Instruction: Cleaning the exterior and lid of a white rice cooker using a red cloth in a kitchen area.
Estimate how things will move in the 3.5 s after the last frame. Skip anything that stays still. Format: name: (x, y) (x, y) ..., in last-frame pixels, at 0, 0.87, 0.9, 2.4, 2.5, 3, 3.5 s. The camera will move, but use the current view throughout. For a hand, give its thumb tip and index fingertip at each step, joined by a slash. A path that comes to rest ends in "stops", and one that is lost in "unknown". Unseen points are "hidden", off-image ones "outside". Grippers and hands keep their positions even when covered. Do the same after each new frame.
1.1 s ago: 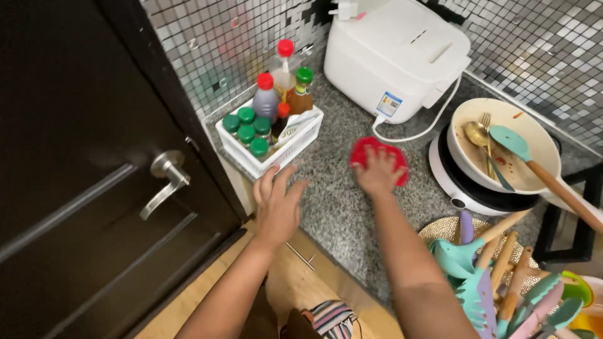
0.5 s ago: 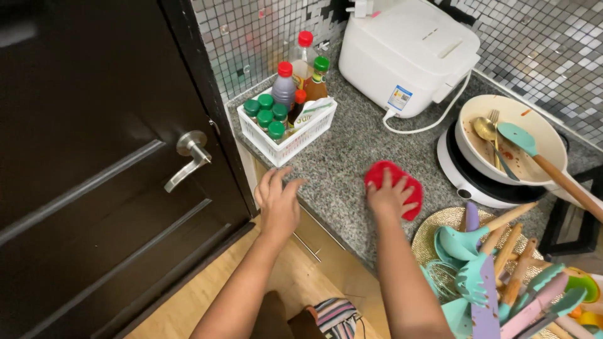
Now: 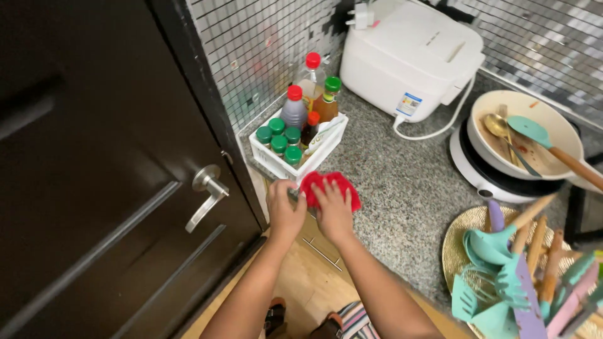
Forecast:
red cloth: (331, 192) (333, 188) (335, 191) (342, 205) (376, 211) (355, 210) (398, 197)
white plastic basket of condiment bottles: (299, 142) (286, 142) (286, 141) (310, 116) stops
left hand: (303, 196)/(298, 187) (276, 157)/(245, 145) (276, 157)/(245, 145) (307, 182)/(297, 165) (316, 186)/(310, 168) (340, 198)/(338, 180) (293, 187)/(293, 171)
right hand: (320, 207)/(318, 182) (316, 199)/(324, 175) (316, 203)/(322, 178) (328, 222)/(332, 191) (358, 226)/(364, 198) (344, 221)/(350, 201) (365, 197)/(386, 177)

